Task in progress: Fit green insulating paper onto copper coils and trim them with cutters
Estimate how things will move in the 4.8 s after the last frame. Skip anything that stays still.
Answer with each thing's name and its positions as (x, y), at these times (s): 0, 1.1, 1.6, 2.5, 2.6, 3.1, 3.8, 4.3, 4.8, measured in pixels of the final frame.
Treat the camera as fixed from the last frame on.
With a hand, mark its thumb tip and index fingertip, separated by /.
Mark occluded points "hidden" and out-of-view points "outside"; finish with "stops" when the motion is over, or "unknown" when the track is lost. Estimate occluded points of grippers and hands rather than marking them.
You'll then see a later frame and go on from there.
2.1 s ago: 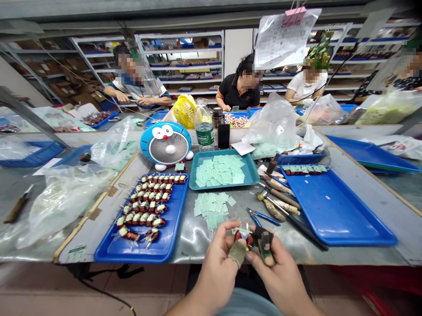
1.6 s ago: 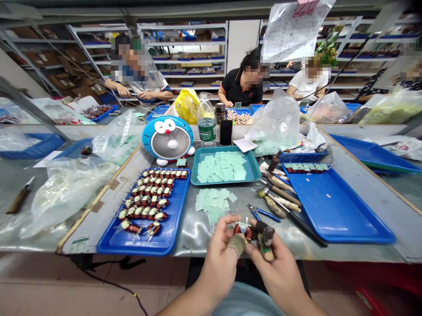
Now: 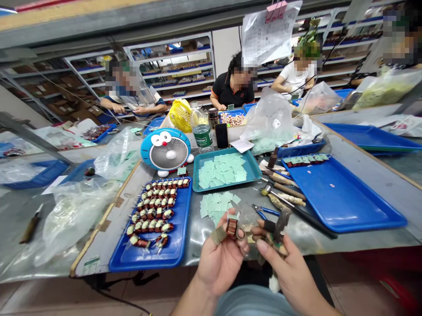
copper coil with pale yellow top: (232, 228) (248, 234) (250, 229) (249, 228) (249, 228) (249, 228) (248, 227) stops
pliers with wrapped handles: (277, 239) (269, 234) (291, 236) (262, 232) (260, 232) (264, 225) (290, 225) (293, 231) (290, 232)
left hand: (227, 223)/(233, 211) (250, 241)/(245, 222) (254, 236)/(252, 224) (252, 233)/(251, 223) (253, 232)/(251, 224) (253, 234)/(250, 220) (254, 239)/(247, 218) (256, 230)/(248, 222) (256, 231)/(249, 222)
right hand: (258, 243)/(259, 224) (253, 247)/(253, 222) (275, 237)/(274, 230) (265, 228)/(258, 227) (262, 228)/(258, 231) (263, 225)/(258, 220) (279, 230)/(277, 216) (281, 234)/(278, 220) (279, 234)/(276, 222)

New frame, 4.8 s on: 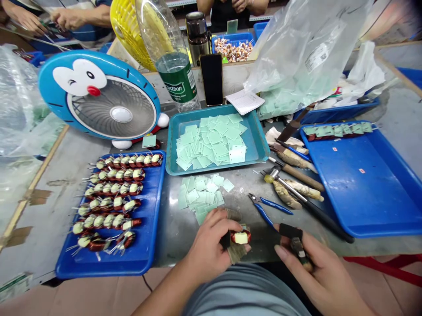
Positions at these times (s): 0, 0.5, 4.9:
copper coil with pale yellow top: (240, 237) (251, 245) hidden
pliers with wrapped handles: (299, 250) (278, 261) hidden
left hand: (251, 249)/(242, 233) (272, 258)/(249, 249) (145, 232)/(144, 222)
right hand: (282, 251)/(278, 229) (261, 268)/(247, 236) unknown

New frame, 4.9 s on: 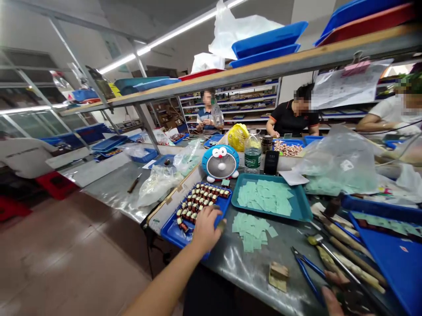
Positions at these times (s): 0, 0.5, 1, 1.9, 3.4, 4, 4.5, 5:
copper coil with pale yellow top: hidden hidden (272, 223) (271, 248) (264, 248) (261, 243) (255, 249) (258, 252)
pliers with wrapped handles: hidden hidden (321, 263) (306, 264) (300, 289) (295, 281) (298, 282) (300, 284)
left hand: (224, 220)/(223, 216) (228, 188)/(227, 188) (268, 217)/(265, 222) (277, 261)/(278, 238) (264, 256)/(265, 250) (262, 250)/(268, 244) (261, 253)/(262, 261) (252, 239)/(263, 259)

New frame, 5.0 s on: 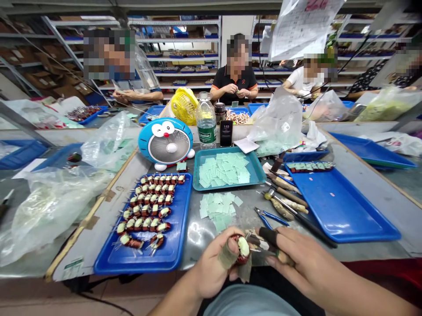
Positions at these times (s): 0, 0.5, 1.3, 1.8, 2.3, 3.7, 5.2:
copper coil with pale yellow top: (241, 248) (250, 254) (249, 253) (248, 245) (251, 248) (242, 237) (246, 232)
pliers with wrapped handles: (274, 249) (280, 250) (283, 247) (284, 236) (280, 246) (272, 236) (281, 226)
left hand: (233, 241)/(245, 249) (248, 251)/(253, 260) (261, 271)/(258, 262) (254, 258)/(254, 242) (258, 265)/(256, 240) (252, 247)/(245, 244) (254, 243)/(255, 230)
right hand: (272, 256)/(279, 258) (283, 255)/(286, 258) (290, 245)/(287, 248) (282, 239)/(286, 243) (285, 243)/(276, 240) (285, 240)/(277, 241) (285, 230)/(291, 233)

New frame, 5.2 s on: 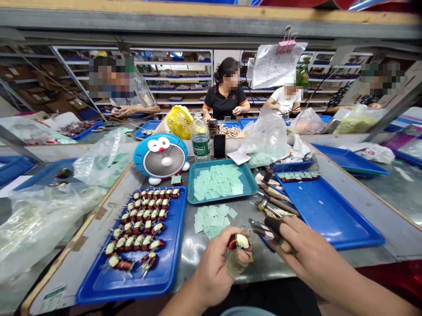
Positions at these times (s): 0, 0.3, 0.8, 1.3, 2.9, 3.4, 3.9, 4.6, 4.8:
copper coil with pale yellow top: (240, 243) (244, 261) (242, 259) (243, 257) hidden hidden (222, 257) (231, 262) (234, 265)
pliers with wrapped handles: (274, 237) (270, 245) (275, 251) (278, 245) hidden hidden (264, 254) (266, 258) (267, 257)
left hand: (247, 253)/(249, 241) (237, 256)/(255, 264) (238, 262)/(253, 264) (240, 259)/(252, 257) unknown
right hand: (278, 240)/(284, 244) (274, 241)/(278, 245) (277, 246)/(268, 239) (277, 251)/(273, 247) unknown

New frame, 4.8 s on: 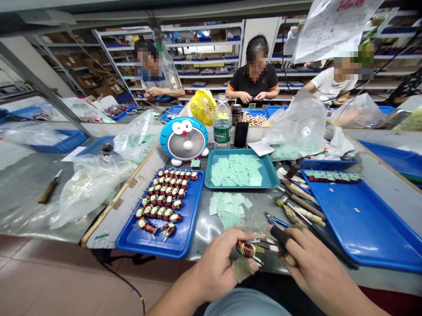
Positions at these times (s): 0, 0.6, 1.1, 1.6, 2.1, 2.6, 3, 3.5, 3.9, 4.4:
copper coil with pale yellow top: (246, 249) (245, 253) (236, 247) (237, 248) (237, 246) (237, 250) (233, 247) (242, 249) (249, 253) (246, 249)
pliers with wrapped handles: (280, 249) (277, 257) (272, 247) (272, 249) (272, 248) (273, 246) (274, 247) (278, 255) (282, 257) (282, 254)
left hand: (257, 267)/(254, 243) (258, 276)/(251, 249) (243, 257)/(242, 251) (227, 245)/(242, 255) (231, 248)/(244, 244) (229, 244)/(243, 255) (226, 253)/(241, 253) (249, 267)/(243, 243) (260, 270)/(255, 245) (253, 260)/(253, 254)
right hand: (286, 250)/(285, 250) (279, 262)/(286, 264) (284, 246)/(279, 249) (278, 254)/(281, 256) (273, 254)/(278, 257) (286, 248)/(278, 248) (280, 243)/(279, 246) (276, 260)/(289, 267) (281, 263)/(291, 269) (292, 257)/(294, 261)

